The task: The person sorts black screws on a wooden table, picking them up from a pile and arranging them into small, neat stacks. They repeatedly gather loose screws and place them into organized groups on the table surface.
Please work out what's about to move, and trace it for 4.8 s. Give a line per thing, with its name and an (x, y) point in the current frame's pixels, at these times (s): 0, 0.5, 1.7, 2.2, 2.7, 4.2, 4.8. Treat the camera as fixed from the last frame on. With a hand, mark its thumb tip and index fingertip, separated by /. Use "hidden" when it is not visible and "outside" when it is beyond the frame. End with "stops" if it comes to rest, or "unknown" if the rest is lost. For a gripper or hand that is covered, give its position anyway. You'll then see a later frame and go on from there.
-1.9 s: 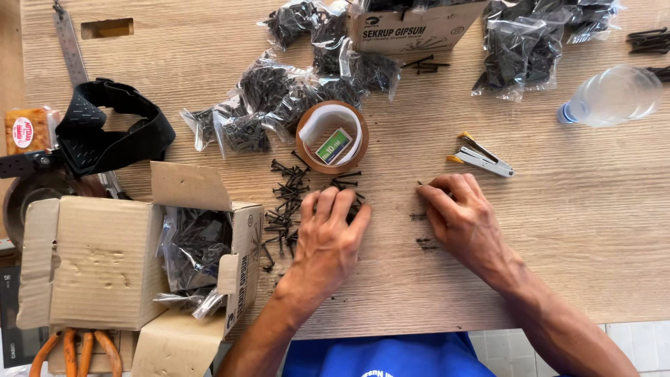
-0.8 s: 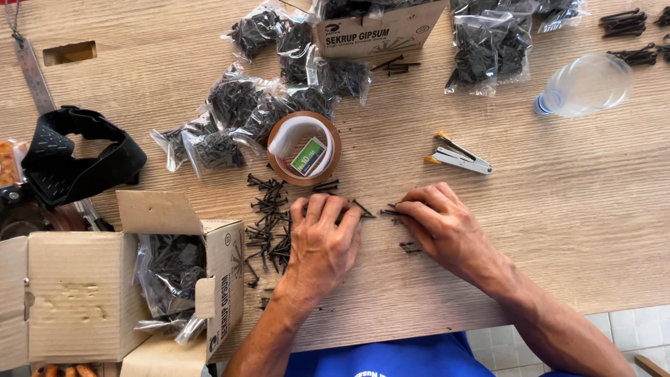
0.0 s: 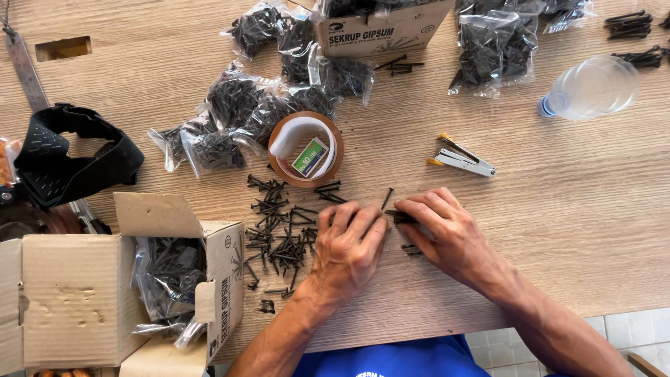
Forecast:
bunch of black screws: (401, 217) (401, 217) hidden (436, 192) stops
left hand: (385, 227)/(384, 224) (389, 233)/(392, 227) (347, 238)/(340, 226) (333, 248)/(331, 230) (341, 245)/(348, 232) (364, 244)/(374, 242) (366, 239)/(372, 228)
right hand: (400, 222)/(396, 209) (406, 223)/(402, 210) (399, 209)/(390, 209) (370, 227)/(349, 223) (384, 235)/(369, 222) (416, 234)/(396, 207) (394, 248)/(378, 221)

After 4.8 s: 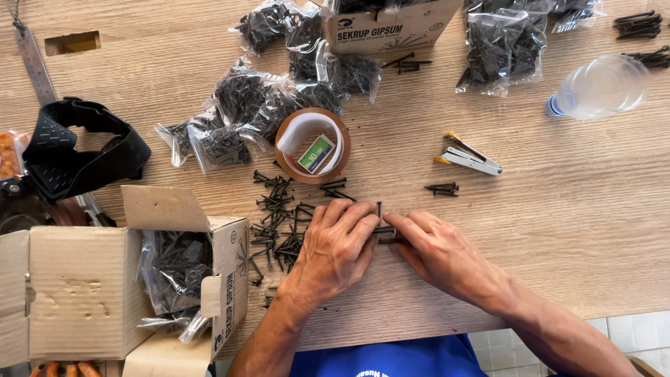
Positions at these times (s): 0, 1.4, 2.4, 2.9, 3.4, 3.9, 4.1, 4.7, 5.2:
bunch of black screws: (442, 190) (442, 190) (433, 215) (471, 235) (599, 205) outside outside outside outside
left hand: (371, 236)/(377, 224) (384, 250)/(407, 209) (425, 228)/(421, 207) (474, 240)/(463, 231) (594, 210)/(582, 205) (663, 111)/(666, 93) (662, 115)/outside (666, 123)/outside outside
right hand: (398, 245)/(383, 218) (419, 228)/(409, 221) (437, 225)/(437, 205) (478, 244)/(466, 227) (615, 213)/(604, 196) outside outside outside outside

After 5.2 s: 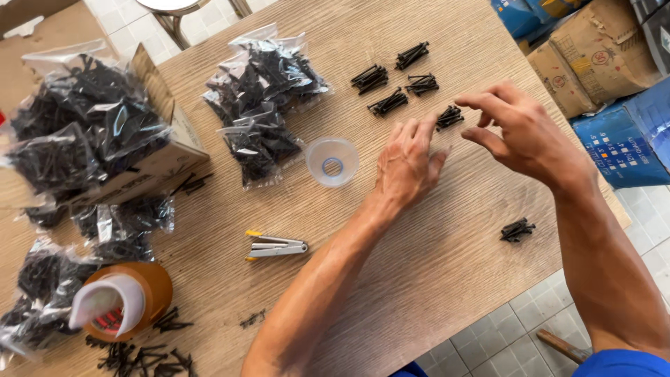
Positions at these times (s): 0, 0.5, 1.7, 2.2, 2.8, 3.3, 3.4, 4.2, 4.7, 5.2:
left hand: (449, 150)/(435, 109) (241, 347)/(237, 358) (230, 352)/(217, 337) (258, 362)/(224, 324) (234, 338)/(238, 329) (227, 343)/(237, 335) (221, 343)/(231, 331) outside/(137, 364) (187, 352)/(189, 342) (209, 314)/(215, 309)
right hand: (464, 137)/(457, 101) (310, 331)/(288, 318) (261, 328)/(243, 318) (249, 343)/(230, 331) (263, 322)/(238, 308) (253, 331)/(239, 319) (252, 331)/(242, 321) (181, 374)/(171, 374) (238, 310)/(226, 294) (255, 289)/(256, 282)

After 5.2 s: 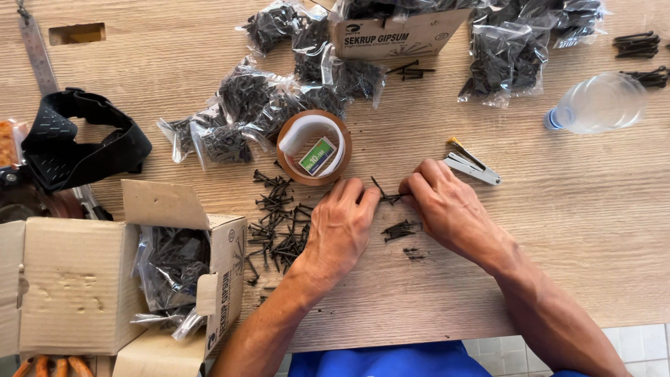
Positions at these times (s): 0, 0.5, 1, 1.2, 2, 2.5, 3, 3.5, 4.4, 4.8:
bunch of black screws: (399, 230) (399, 230) (399, 230) (399, 230) (399, 230) (392, 229) (453, 247) (663, 182) outside outside
left hand: (365, 201)/(372, 200) (362, 202)/(372, 200) (382, 212)/(376, 195) (384, 209)/(376, 197) (372, 201)/(366, 172) (385, 250)/(382, 225) (448, 257)/(445, 247) (637, 184)/(634, 182) (669, 177)/(669, 151) outside/(664, 157)
right hand: (405, 201)/(412, 195) (409, 200)/(412, 195) (415, 192)/(418, 190) (410, 197)/(416, 198) (384, 191)/(385, 187) (397, 240)/(400, 223) (454, 250)/(452, 238) (661, 190)/(660, 173) outside outside

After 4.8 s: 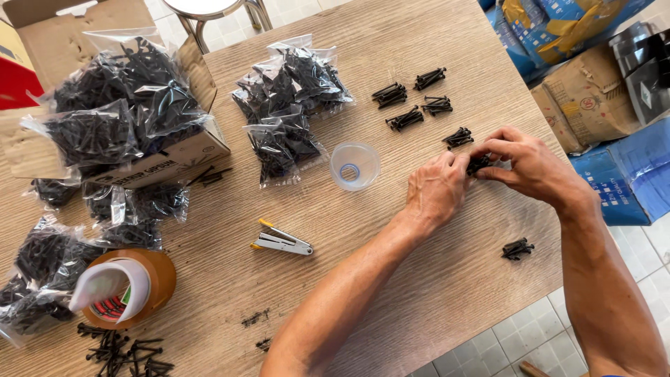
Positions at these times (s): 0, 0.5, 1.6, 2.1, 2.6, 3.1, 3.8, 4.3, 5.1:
bunch of black screws: hidden hidden hidden hidden (226, 328) (222, 327) (216, 325) (211, 331) (214, 333)
left hand: (474, 178)/(463, 165) (476, 179)/(465, 160) outside/(89, 366) outside/(138, 361) (151, 373)/(164, 370) (207, 359)/(206, 346) outside/(171, 371) (199, 369)/(194, 360) (187, 373)/(184, 369)
right hand: (478, 175)/(471, 156) (478, 178)/(468, 155) (207, 361)/(191, 354) (204, 347)/(196, 347) (230, 328)/(230, 321) (198, 316)/(196, 318) (218, 326)/(204, 311) (214, 335)/(208, 329) (219, 337)/(215, 328)

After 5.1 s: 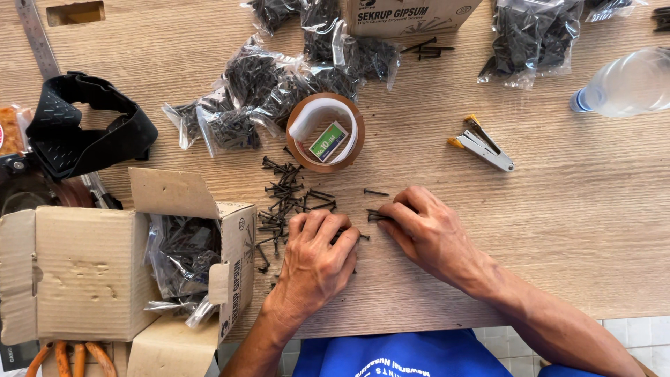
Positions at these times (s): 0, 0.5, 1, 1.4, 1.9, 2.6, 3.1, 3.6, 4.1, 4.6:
bunch of black screws: (378, 215) (372, 206) (372, 210) (410, 204) (425, 209) stops
left hand: (351, 240)/(352, 235) (368, 246)/(368, 235) (358, 236)/(362, 206) (328, 234)/(336, 214) (321, 237)/(328, 222) (319, 241)/(323, 231) (314, 243)/(317, 235) (321, 241)/(319, 227) (338, 250)/(328, 223) (355, 245)/(345, 223)
right hand: (383, 220)/(381, 210) (377, 209)/(376, 205) (376, 230)/(367, 200) (412, 205)/(407, 205) (421, 218)/(419, 200) (428, 226)/(428, 217) (359, 263)/(337, 247) (372, 253)/(355, 235) (396, 262)/(374, 244) (414, 260)/(406, 243)

